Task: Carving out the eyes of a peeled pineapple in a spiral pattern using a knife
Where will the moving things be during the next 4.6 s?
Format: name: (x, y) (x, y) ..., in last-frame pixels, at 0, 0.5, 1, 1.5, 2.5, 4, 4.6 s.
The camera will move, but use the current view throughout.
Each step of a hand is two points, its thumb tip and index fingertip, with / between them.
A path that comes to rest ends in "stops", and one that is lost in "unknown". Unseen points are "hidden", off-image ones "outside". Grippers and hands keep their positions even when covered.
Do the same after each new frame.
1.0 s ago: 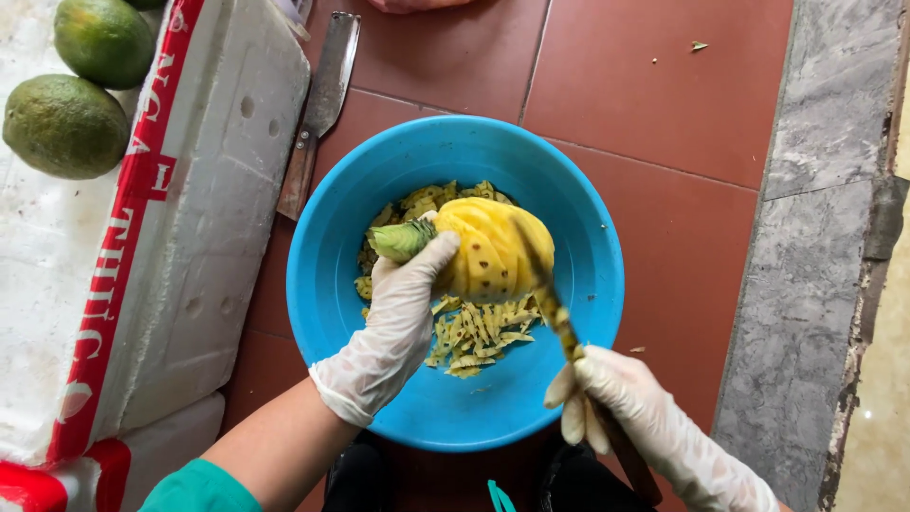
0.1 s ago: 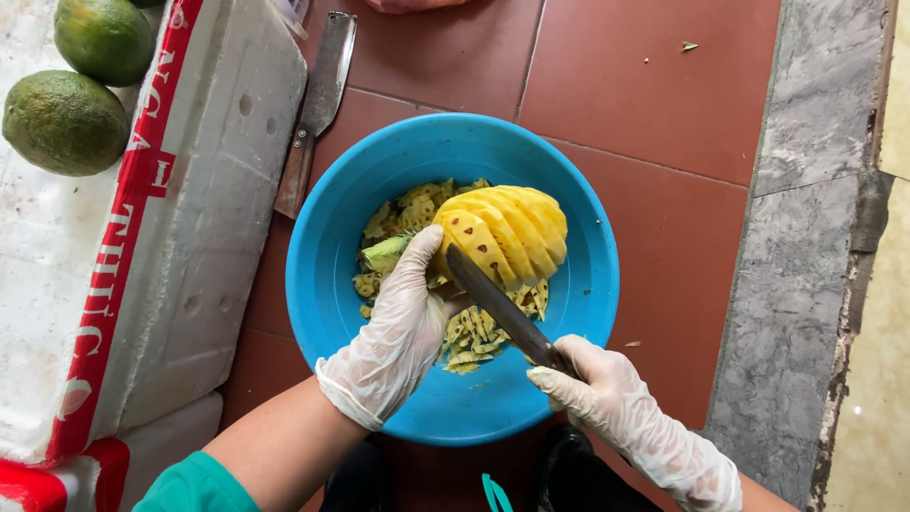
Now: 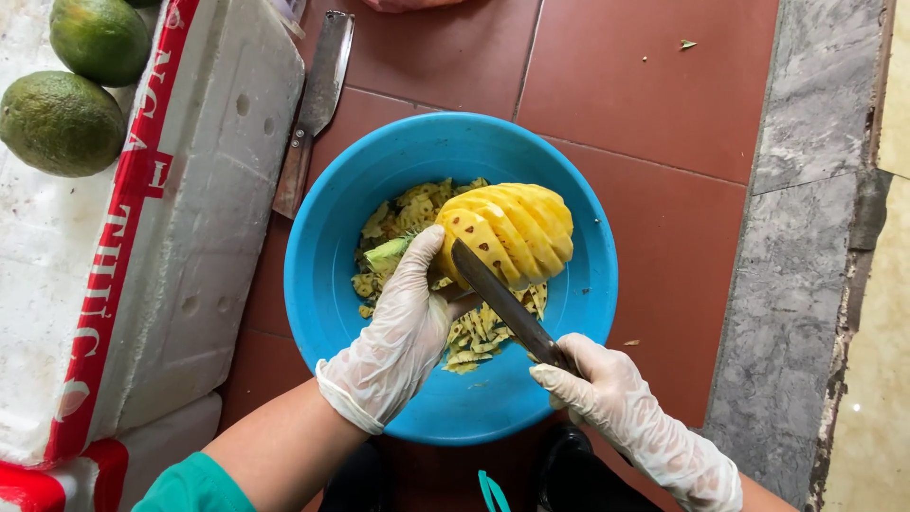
peeled yellow pineapple: (498, 236) (509, 237) (532, 241) (515, 243) (537, 264) (522, 257) (504, 255)
dark-bladed knife with reddish wooden handle: (532, 336) (538, 332) (531, 307) (576, 347) (558, 327) (546, 327) (578, 361)
left hand: (436, 228)/(441, 225) (446, 229)/(455, 228) (470, 235)/(486, 236) (455, 228)/(466, 227) (474, 249)/(488, 249) (495, 259)/(479, 240) (475, 247)/(449, 238)
right hand: (538, 369)/(542, 368) (542, 365)/(551, 368) (534, 338)/(547, 343) (582, 336)/(544, 398) (568, 317)/(534, 382) (543, 340)/(539, 367) (585, 343)/(547, 413)

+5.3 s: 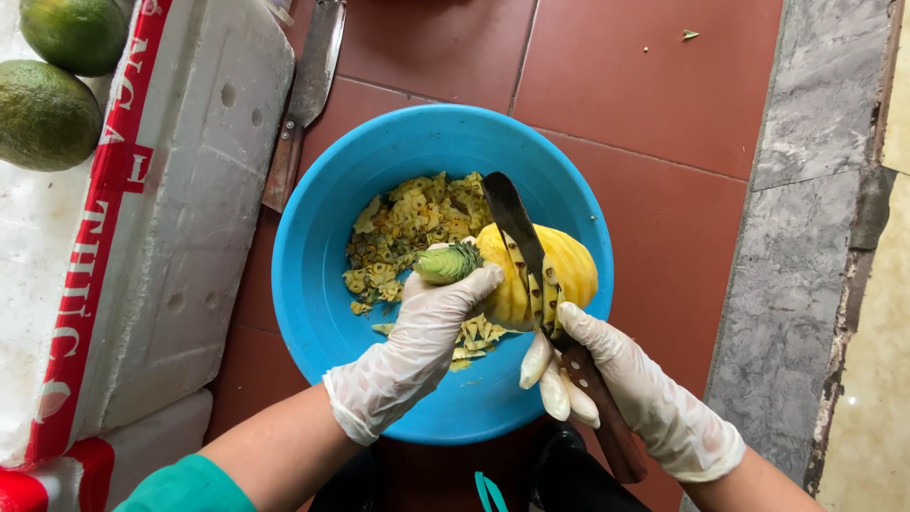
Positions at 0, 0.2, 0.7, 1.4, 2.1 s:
peeled yellow pineapple: (523, 272) (488, 255) (401, 225) (430, 227) (442, 246)
dark-bladed knife with reddish wooden handle: (559, 330) (588, 332) (573, 330) (628, 334) (587, 316)
left hand: (498, 268)/(484, 250) (470, 256)/(450, 226) (394, 212)/(357, 217) (419, 212)/(380, 208) (421, 246)/(392, 205)
right hand: (566, 303)/(524, 380) (600, 324)/(541, 385) (586, 369)/(575, 331) (619, 336)/(584, 302) (562, 416)/(581, 407)

